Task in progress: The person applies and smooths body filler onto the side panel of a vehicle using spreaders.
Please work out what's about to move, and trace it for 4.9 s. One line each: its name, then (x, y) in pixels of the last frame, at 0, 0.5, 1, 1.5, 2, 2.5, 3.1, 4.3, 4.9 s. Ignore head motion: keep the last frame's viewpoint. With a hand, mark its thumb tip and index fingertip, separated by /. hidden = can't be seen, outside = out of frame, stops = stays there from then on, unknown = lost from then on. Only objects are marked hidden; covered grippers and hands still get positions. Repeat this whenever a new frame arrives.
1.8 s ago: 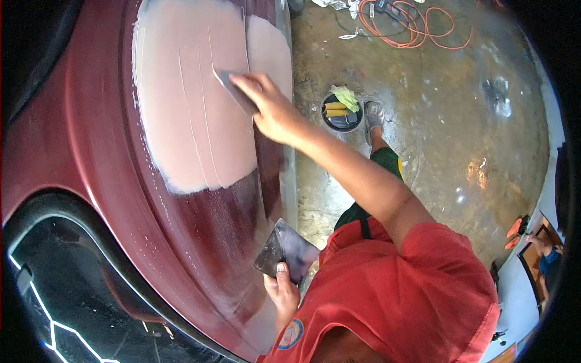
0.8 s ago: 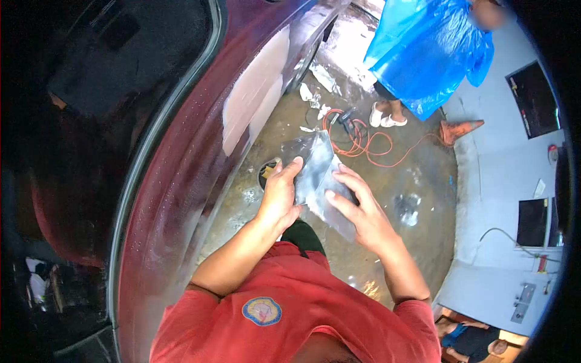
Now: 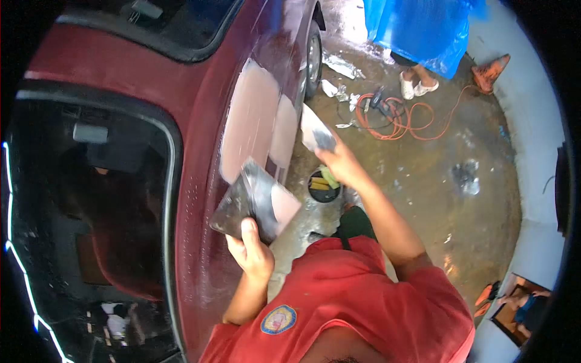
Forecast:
metal filler spreader: (316, 131) (269, 66) (261, 76) (239, 203) (300, 219) (282, 89) (260, 152) (315, 178) (239, 167)
metal spreader with pink filler blob: (255, 204) (257, 224) (251, 240) (241, 252) (271, 210) (248, 231) (244, 249) (299, 269) (307, 289)
left hand: (244, 221)/(238, 202) (247, 232)/(244, 224) (242, 248)/(238, 240) (232, 261)/(225, 251) (263, 208)/(266, 201) (236, 234)/(224, 227) (231, 252)/(224, 246) (290, 271)/(288, 267) (299, 293)/(295, 290)
right hand: (319, 151)/(315, 128) (287, 83)/(270, 63) (275, 94)/(261, 71) (257, 216)/(238, 193) (309, 234)/(290, 220) (289, 100)/(282, 83) (273, 170)/(260, 149) (334, 164)/(310, 168) (243, 178)/(231, 156)

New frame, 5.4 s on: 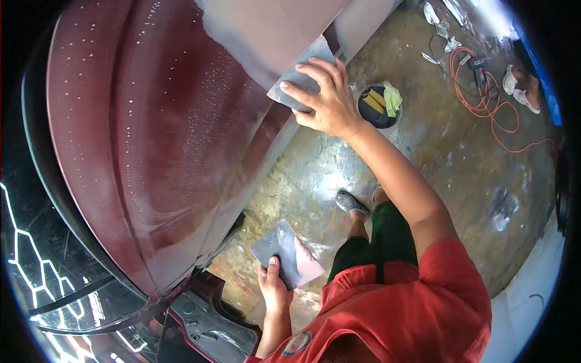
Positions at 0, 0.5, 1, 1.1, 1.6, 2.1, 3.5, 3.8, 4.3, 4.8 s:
metal filler spreader: (303, 78) (418, 215) outside (382, 359) (471, 247) (472, 78) (319, 66) (320, 62) (330, 50) (350, 36)
metal spreader with pink filler blob: (287, 255) (303, 246) (365, 330) (359, 333) (158, 300) (99, 165) (160, 147) (169, 140) (128, 112) (70, 101)
left hand: (273, 258)/(273, 248) (274, 246)/(285, 231) (358, 334)/(374, 319) (352, 337)/(365, 320) (143, 315)/(135, 288) (88, 198)/(95, 149) (126, 216)/(97, 165) (134, 203)/(111, 146) (100, 160)/(60, 157) (64, 139)/(34, 164)
right hand: (300, 109)/(284, 87) (420, 256)/(422, 191) outside (381, 351)/outside (474, 264)/(479, 231) (517, 88)/(481, 55) (314, 86)/(308, 80) (314, 83)/(308, 76) (322, 72)/(318, 61) (343, 61)/(340, 46)

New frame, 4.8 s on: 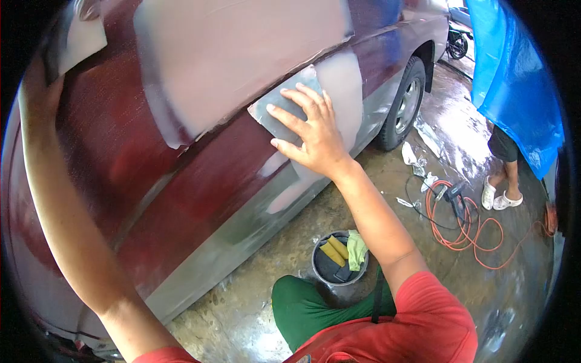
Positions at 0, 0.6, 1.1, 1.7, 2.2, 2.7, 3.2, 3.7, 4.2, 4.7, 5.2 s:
metal filler spreader: (287, 103) (303, 91) (319, 77) (331, 71) (336, 67) (375, 107) (433, 202) (412, 194) (373, 208) (333, 93) (323, 73)
metal spreader with pink filler blob: (77, 41) (76, 43) (80, 40) (79, 42) (81, 40) (81, 35) (358, 184) (349, 187) (148, 34) (62, 46) (57, 55)
right hand: (278, 143)/(271, 111) (294, 128)/(288, 95) (308, 111)/(307, 80) (319, 100)/(318, 70) (330, 96)/(327, 65) (367, 134)/(371, 97) (447, 259)/(441, 196) (404, 227)/(406, 195) (398, 202)/(376, 194) (322, 125)/(319, 96) (314, 103)/(310, 77)

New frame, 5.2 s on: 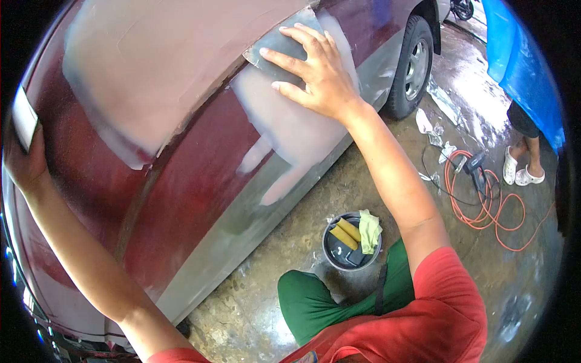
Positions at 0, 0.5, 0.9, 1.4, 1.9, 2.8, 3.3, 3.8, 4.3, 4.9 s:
metal filler spreader: (284, 47) (300, 51) (299, 62) (295, 79) (282, 82) (269, 97) (253, 93) (304, 50) (300, 37) (309, 43)
metal spreader with pink filler blob: (24, 118) (27, 113) (27, 111) (29, 111) (31, 108) (34, 106) (37, 103) stops
right hand: (283, 85)/(266, 56) (301, 88)/(285, 58) (301, 96)/(282, 68) (297, 112)/(277, 87) (286, 119)/(264, 89) (274, 135)/(252, 109) (255, 133)/(235, 105) (300, 88)/(291, 52) (294, 72)/(284, 38) (307, 76)/(295, 45)

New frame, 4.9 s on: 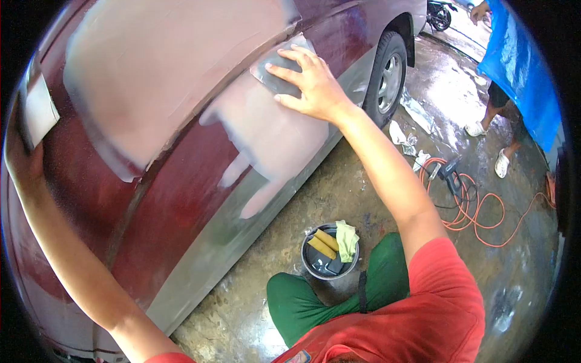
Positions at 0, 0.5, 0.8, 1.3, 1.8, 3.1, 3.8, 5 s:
metal filler spreader: (284, 66) (289, 77) (280, 68) (299, 52) (386, 159) (367, 245) (393, 217) (331, 138)
metal spreader with pink filler blob: (38, 107) (39, 108) (40, 108) (38, 109) (38, 105) (344, 227) (327, 219) (154, 229)
right hand: (281, 97)/(271, 69) (297, 107)/(280, 82) (285, 101)/(269, 73) (304, 80)/(290, 51) (409, 173)/(388, 144) (372, 261)/(357, 255) (399, 229)/(388, 215) (334, 154)/(332, 131)

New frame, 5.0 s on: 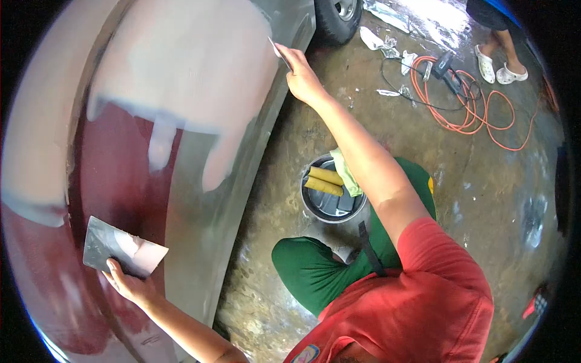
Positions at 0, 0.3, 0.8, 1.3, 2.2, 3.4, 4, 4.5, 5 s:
metal filler spreader: (281, 55) (247, 129) (312, 146) (347, 130) (284, 39) (259, 77) (259, 149) (290, 46) (264, 70)
metal spreader with pink filler blob: (123, 248) (123, 247) (218, 196) (242, 174) (120, 248) (125, 253) (126, 250) (126, 251) (126, 257)
left hand: (107, 262)/(101, 250) (106, 259)/(100, 248) (200, 206)/(202, 198) (231, 185)/(229, 164) (103, 255)/(97, 234) (106, 258)/(100, 236) (106, 255)/(104, 235) (106, 256)/(102, 233) (109, 262)/(106, 240)
right hand: (293, 73)/(278, 46) (260, 145)/(247, 114) (324, 169)/(296, 130) (365, 146)/(330, 130) (298, 61)/(283, 32) (269, 97)/(257, 61) (274, 169)/(254, 143) (300, 63)/(285, 34) (273, 89)/(261, 55)

